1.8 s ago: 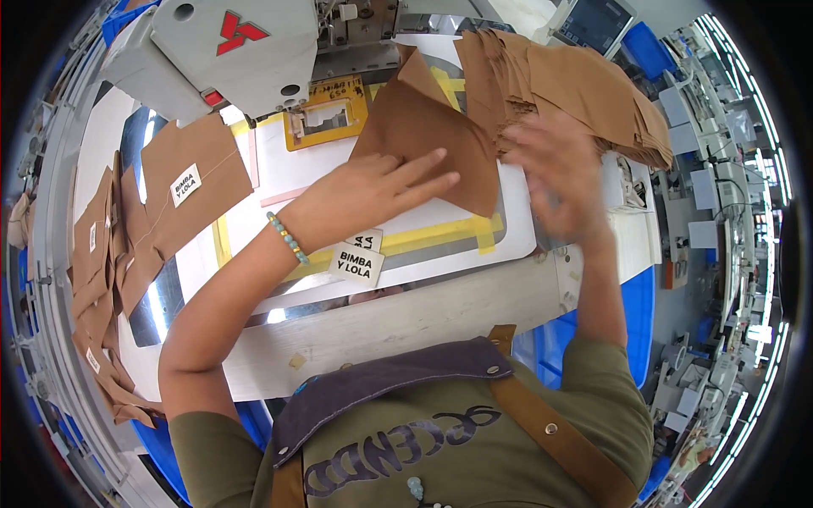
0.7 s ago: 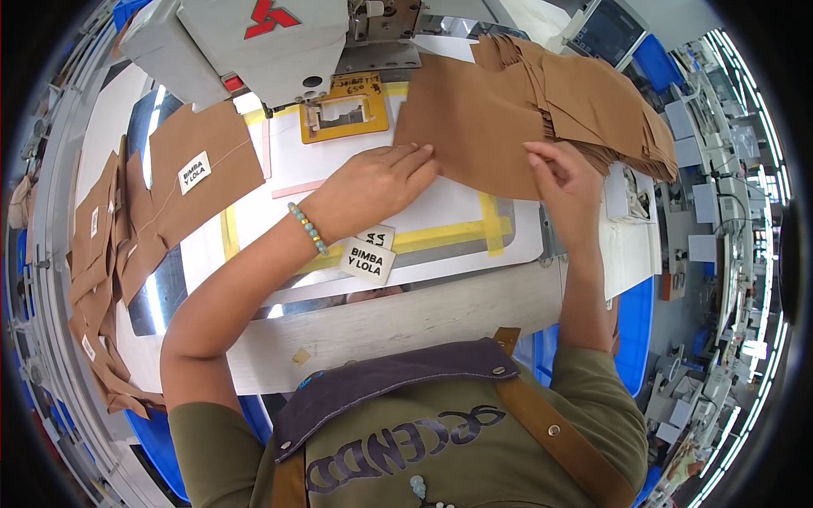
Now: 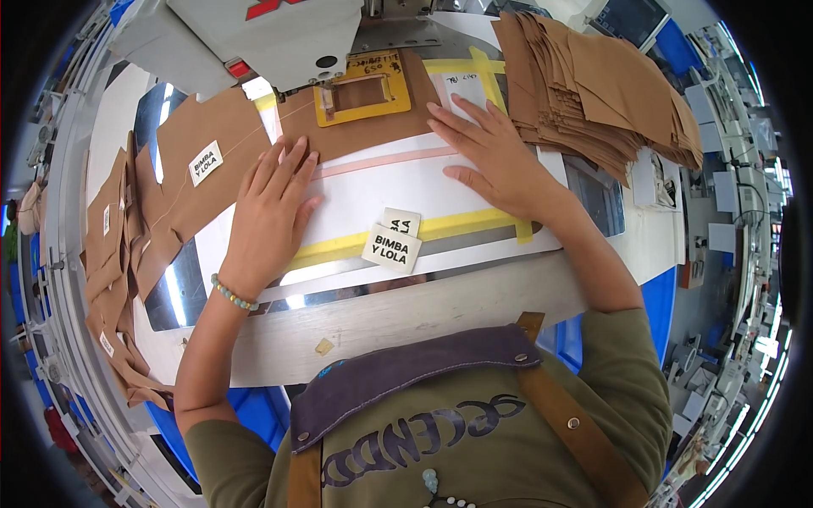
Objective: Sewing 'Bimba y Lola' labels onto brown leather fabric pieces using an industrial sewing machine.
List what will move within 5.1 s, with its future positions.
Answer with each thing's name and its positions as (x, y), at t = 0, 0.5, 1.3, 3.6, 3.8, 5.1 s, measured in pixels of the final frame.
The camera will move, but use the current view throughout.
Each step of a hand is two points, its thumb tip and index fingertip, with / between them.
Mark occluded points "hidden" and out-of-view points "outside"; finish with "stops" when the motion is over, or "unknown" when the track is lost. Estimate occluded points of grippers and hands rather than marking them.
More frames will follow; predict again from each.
brown fabric piece: (358, 124) (361, 129) (357, 131) (373, 128) (375, 127) (359, 134)
white Bimba y Lola label: (391, 249) (391, 249) (391, 249) (359, 100) (362, 100) (349, 101)
left hand: (309, 196)/(311, 156) (291, 206)/(298, 162) (293, 206)/(299, 156) (337, 156)/(343, 116) (343, 154)/(346, 111) (308, 153)/(309, 115)
right hand: (446, 165)/(437, 123) (455, 169)/(441, 125) (457, 178)/(437, 138) (367, 84)/(364, 83) (370, 86)/(365, 84) (384, 113)/(351, 112)

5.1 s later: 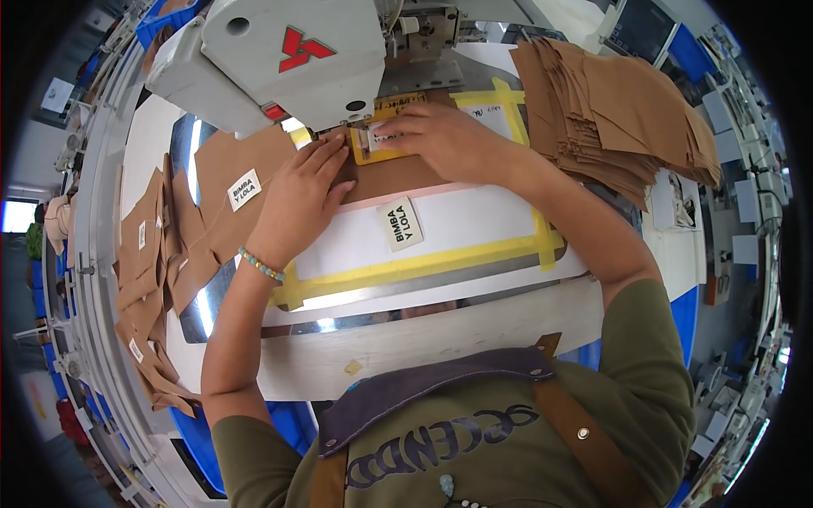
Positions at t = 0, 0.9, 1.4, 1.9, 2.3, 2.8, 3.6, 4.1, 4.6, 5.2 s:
brown fabric piece: (391, 168) (389, 147) (417, 140) (394, 162) (400, 160) (402, 158) (396, 145) (397, 151) (382, 166) (250, 193)
brown fabric piece with label: (244, 188) (244, 188) (244, 188) (244, 188) (244, 188) (244, 188) (244, 188) (244, 188) (244, 188) (187, 196)
white Bimba y Lola label: (381, 136) (380, 118) (385, 118) (367, 136) (378, 134) (383, 131) (394, 122) (394, 122) (371, 162) (251, 189)
white Bimba y Lola label: (400, 224) (400, 224) (400, 224) (400, 224) (400, 224) (400, 224) (400, 224) (400, 224) (400, 224) (392, 253)
left hand: (343, 184)/(343, 149) (309, 184)/(310, 150) (326, 179)/(333, 142) (353, 170)/(363, 142) (362, 170)/(375, 145) (367, 163)/(378, 144) (326, 171)/(319, 138) (342, 178)/(338, 147) (314, 200)/(315, 195) (224, 220)/(212, 212)
right hand: (414, 147)/(383, 146) (409, 133)/(383, 125) (476, 98)/(462, 87) (480, 108)/(468, 101) (487, 106)/(476, 101) (488, 106)/(478, 100) (464, 141)/(454, 130) (455, 172)/(455, 152) (467, 189)/(465, 186) (439, 267)/(415, 249)

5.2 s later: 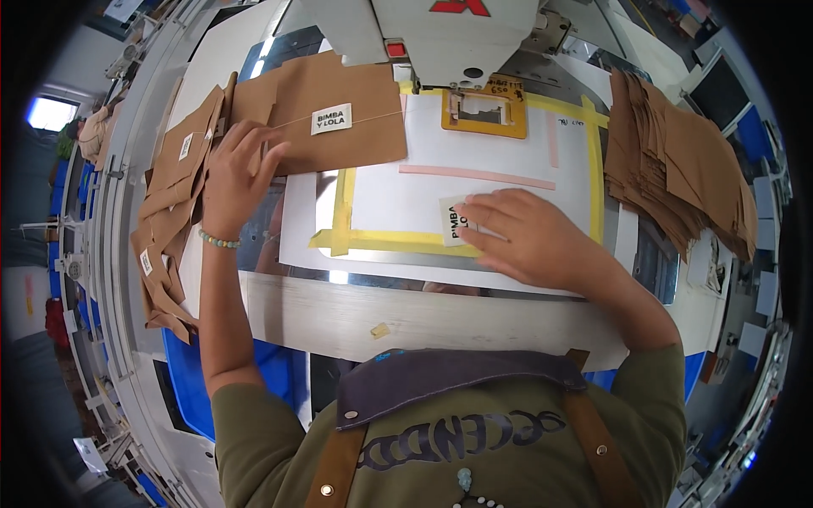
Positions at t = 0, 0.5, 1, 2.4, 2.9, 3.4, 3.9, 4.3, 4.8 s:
brown fabric piece: (335, 119) (337, 101) (334, 109) stops
brown fabric piece: hidden (695, 154) (699, 156) (468, 135) (475, 140) (469, 140) (472, 139) (473, 140) (470, 148)
brown fabric piece with label: (252, 114) (244, 139) (257, 117) (242, 159) stops
white Bimba y Lola label: (332, 119) (332, 98) (325, 105) stops
left hand: (282, 149)/(272, 138) (293, 134)/(279, 100) (255, 127)/(237, 103) (400, 193)/(418, 142) (390, 186)/(418, 147) (381, 185)/(400, 133) (384, 191)/(403, 146) (385, 191)/(402, 152) (384, 189)/(404, 156)
right hand: (488, 251)/(471, 227) (688, 153)/(691, 136) (674, 163)/(676, 147) (533, 197)/(536, 151) (533, 203)/(530, 154) (540, 204)/(537, 156) (535, 208)/(528, 166) (533, 212)/(530, 173) (530, 210)/(530, 175)

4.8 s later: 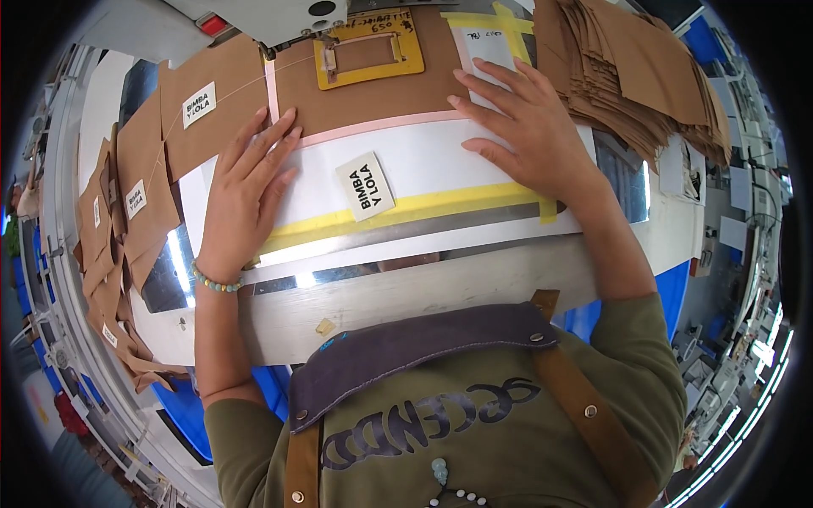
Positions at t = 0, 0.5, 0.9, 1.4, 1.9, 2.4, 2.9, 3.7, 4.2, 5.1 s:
brown fabric piece: (368, 95) (372, 93) (372, 93) (372, 93) (379, 86) (377, 93) (373, 94) (364, 97) (353, 82) (378, 66)
white Bimba y Lola label: (365, 187) (353, 182) (354, 158) (360, 134) (365, 55) (362, 57) (362, 57) (357, 57) (353, 43) (361, 36)
left hand: (286, 172)/(298, 128) (282, 173)/(292, 136) (344, 168)/(366, 150) (339, 148)/(355, 128) (340, 115)/(348, 69) (320, 105)/(333, 70) (328, 102)/(336, 71) (306, 103)/(313, 69) (295, 104)/(302, 70) (296, 102)/(305, 60)
right hand: (464, 149)/(455, 108) (391, 185)/(377, 181) (387, 180)/(371, 172) (384, 115)/(378, 111) (381, 37)/(381, 37) (398, 52)/(385, 48) (406, 74)/(383, 65) (390, 73)/(357, 69) (389, 63)/(357, 55) (492, 15)/(478, 5)

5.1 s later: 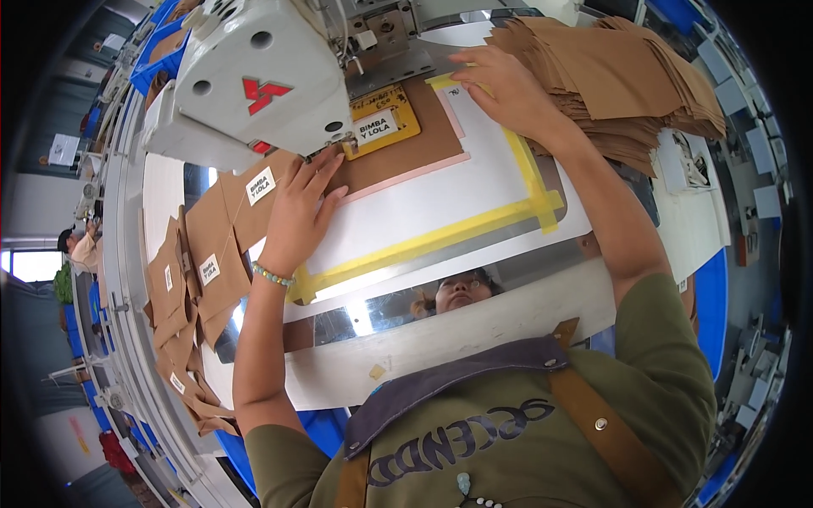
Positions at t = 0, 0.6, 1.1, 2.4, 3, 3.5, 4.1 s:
brown fabric piece: (391, 152) (368, 180) (368, 182) (356, 168) (387, 154) (237, 198) (240, 195)
white Bimba y Lola label: (373, 128) (347, 154) (348, 157) (341, 145) (378, 143) (242, 207) hidden
left hand: (336, 190)/(336, 155) (343, 192)/(353, 163) (345, 195)/(354, 166) (309, 202)/(297, 173) (336, 194)/(336, 187) (222, 249)/(220, 245) (256, 202)/(250, 175)
right hand: (470, 83)/(458, 76) (468, 86)/(458, 81) (471, 87)/(459, 82) (438, 147)/(425, 137) (449, 176)/(447, 167) (492, 169)/(496, 160) (732, 214)/(732, 206)

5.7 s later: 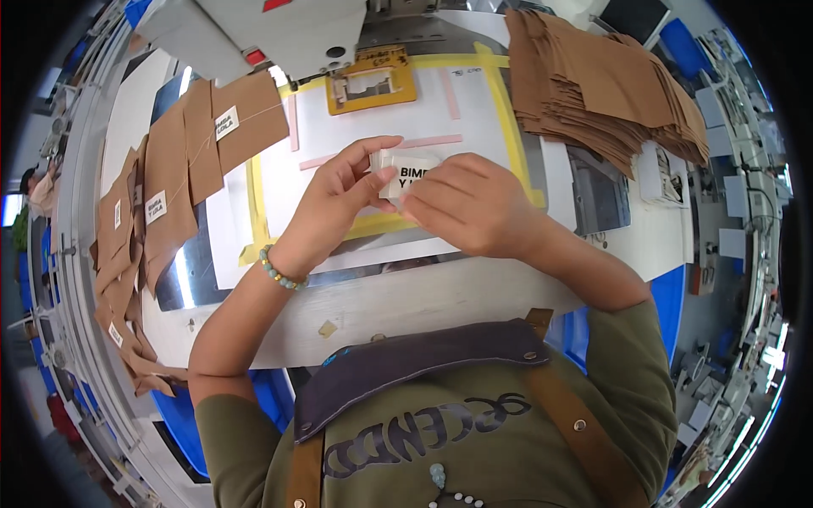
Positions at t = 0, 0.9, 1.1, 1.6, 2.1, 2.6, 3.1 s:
brown fabric piece: (616, 83) (616, 83) (611, 71) (549, 51) (360, 91) (359, 112) (371, 114)
small stack of white labels: (412, 177) (372, 197) stops
left hand: (376, 155)/(397, 139) (349, 229)/(361, 172) (362, 222)/(360, 160) (298, 161)/(307, 135) (332, 176)/(336, 140) (308, 187)/(317, 140) (294, 189)/(301, 148)
right hand: (418, 200)/(414, 190) (485, 123)/(486, 82) (589, 96)/(593, 66) (528, 76)/(525, 66) (354, 150)/(346, 141) (440, 157)/(428, 114) (447, 157)/(438, 107)

